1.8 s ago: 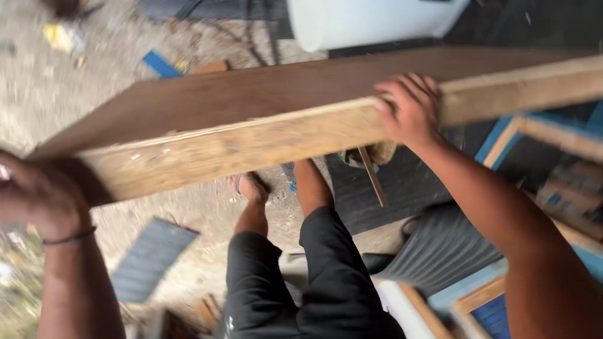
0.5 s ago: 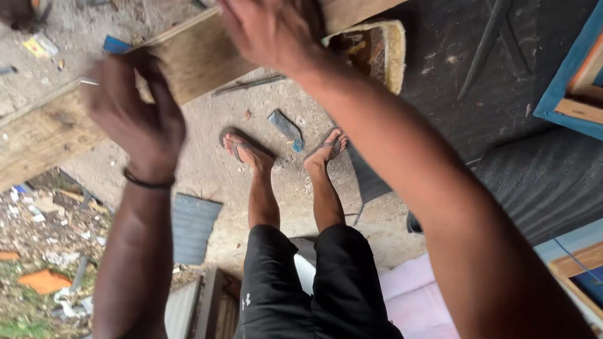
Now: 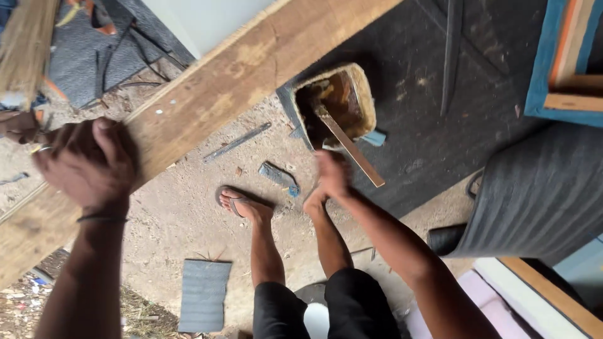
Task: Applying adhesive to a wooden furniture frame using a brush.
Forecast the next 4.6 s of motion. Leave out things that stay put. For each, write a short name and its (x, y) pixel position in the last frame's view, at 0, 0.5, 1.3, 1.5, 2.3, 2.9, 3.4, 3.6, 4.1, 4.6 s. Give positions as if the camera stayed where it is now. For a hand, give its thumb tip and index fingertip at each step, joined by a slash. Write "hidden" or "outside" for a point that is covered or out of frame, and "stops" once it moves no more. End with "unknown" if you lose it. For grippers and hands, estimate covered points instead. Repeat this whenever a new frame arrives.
wooden furniture frame panel: (203, 102) (212, 100) (195, 107) (196, 107) (196, 105) (191, 108) (197, 108) (195, 110) (191, 104) (217, 107)
long wooden-handled glue brush: (349, 144) (325, 130) (347, 156) (348, 160) (342, 170) (349, 166) (349, 179) (354, 180) (369, 172) (369, 105)
left hand: (98, 132)/(109, 140) (116, 133)/(128, 148) (109, 137)/(118, 140) (110, 135)/(116, 138) (110, 134)/(116, 141) (109, 132)/(118, 143) (118, 125)/(125, 130) (116, 127)/(123, 133) (109, 127)/(113, 121) (113, 140)/(119, 149)
right hand: (320, 169)/(318, 158) (336, 169)/(342, 160) (342, 197)/(350, 193) (343, 200)/(348, 193) (339, 208)/(344, 201) (340, 204)/(342, 199) (343, 201)/(349, 198) (344, 202)/(349, 197) (353, 198)/(353, 189) (397, 155)/(401, 127)

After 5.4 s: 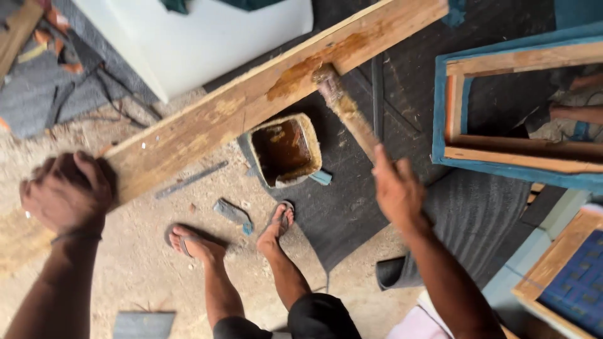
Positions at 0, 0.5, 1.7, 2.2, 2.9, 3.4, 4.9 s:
long wooden-handled glue brush: (361, 132) (426, 68) (422, 88) (405, 75) (404, 106) (402, 108) (398, 135)
left hand: (78, 169)/(84, 175) (69, 178)/(77, 189) (58, 178)/(66, 188) (62, 177)/(68, 185) (63, 172)/(70, 182) (70, 176)/(79, 187) (80, 172)/(89, 179)
right hand: (381, 168)/(386, 141) (411, 116)/(428, 89) (412, 114)/(425, 83) (400, 101)/(416, 68) (400, 125)/(421, 92) (397, 139)/(409, 106) (412, 159)/(395, 151)

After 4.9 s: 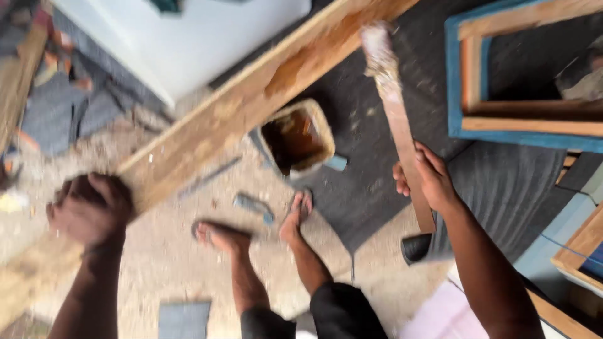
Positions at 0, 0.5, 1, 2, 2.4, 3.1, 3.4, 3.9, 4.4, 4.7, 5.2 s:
wooden furniture frame panel: (203, 132) (193, 144) (193, 156) (191, 157) (188, 156) (189, 161) (190, 161) (190, 164) (190, 163) (195, 164) (207, 154)
long wooden-handled glue brush: (400, 130) (329, 172) (322, 125) (354, 126) (362, 142) (367, 149) (378, 168) (360, 151) (373, 162) (371, 169) (392, 203)
left hand: (91, 186)/(100, 191) (102, 181)/(109, 192) (106, 173)/(115, 190) (109, 181)/(117, 191) (107, 182)/(115, 191) (102, 182)/(113, 186) (104, 185)/(115, 190) (110, 188)/(121, 186) (120, 195)/(107, 181) (127, 193)/(115, 178) (119, 183)/(126, 194)
right hand: (415, 154)/(399, 146) (333, 176)/(329, 175) (326, 136)/(329, 124) (355, 142)/(361, 130) (366, 158)/(368, 141) (375, 157)/(375, 153) (386, 182)/(379, 163) (365, 163)/(365, 153) (377, 174)/(374, 158) (380, 187)/(383, 171) (400, 236)/(391, 227)

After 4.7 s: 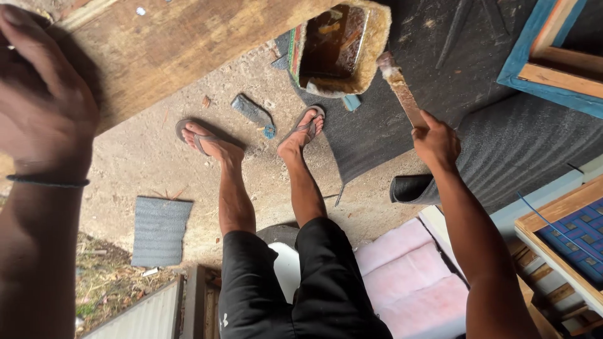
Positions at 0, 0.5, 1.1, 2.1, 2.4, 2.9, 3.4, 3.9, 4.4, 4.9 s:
wooden furniture frame panel: (170, 42) (190, 29) (198, 2) outside outside outside outside outside outside (185, 7)
long wooden-handled glue brush: (410, 105) (441, 159) (508, 31) (438, 27) outside (472, 4) (370, 83) (332, 103) (383, 7) outside
left hand: (37, 71)/(4, 34) (15, 48)/(37, 73) (15, 48)/(32, 63) outside/(12, 37) outside/(14, 38) outside/(19, 37) outside/(15, 40) outside/(10, 31) outside/(16, 39) (6, 20)/(27, 39)
right hand: (414, 131)/(424, 110) (438, 201)/(429, 187) (486, 54)/(458, 55) outside outside outside (372, 98)/(351, 114) (340, 113)/(326, 123) (356, 59)/(333, 67) outside/(392, 14)

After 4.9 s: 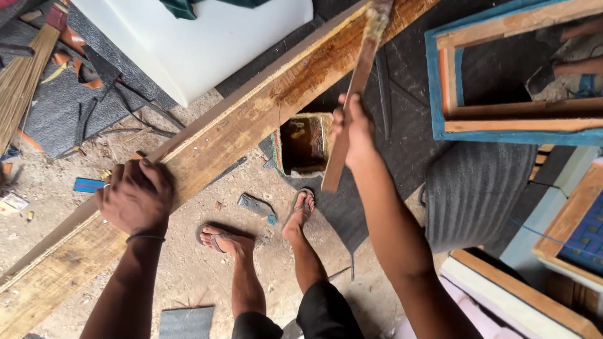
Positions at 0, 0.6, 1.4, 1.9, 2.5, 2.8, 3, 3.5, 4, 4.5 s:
wooden furniture frame panel: (226, 137) (226, 127) (222, 138) (222, 137) (222, 138) (222, 140) (223, 136) (211, 141) (206, 148) (205, 150)
long wooden-handled glue brush: (355, 94) (306, 177) (341, 154) (364, 137) (391, 110) (411, 81) (362, 130) (327, 150) (313, 202) (311, 155)
right hand: (351, 106)/(336, 116) (304, 193)/(291, 193) (342, 188)/(356, 163) (367, 168)/(383, 141) (381, 135)/(403, 109) (402, 129)/(413, 98) (377, 158)/(380, 128) (350, 180)/(348, 158) (337, 228)/(331, 207) (309, 170)/(312, 155)

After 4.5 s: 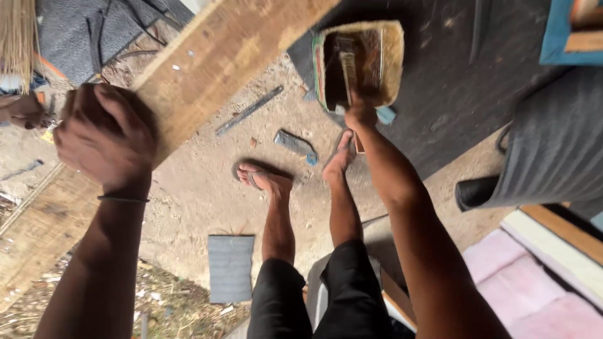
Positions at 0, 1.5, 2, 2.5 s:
long wooden-handled glue brush: (351, 89) (355, 129) (362, 134) (366, 131)
left hand: (97, 95)/(105, 103) (100, 79)/(118, 110) (98, 87)/(119, 108) (93, 85)/(118, 103)
right hand: (347, 109)/(354, 89) (354, 149)/(352, 143) (355, 154)/(356, 143) (358, 157)/(363, 149)

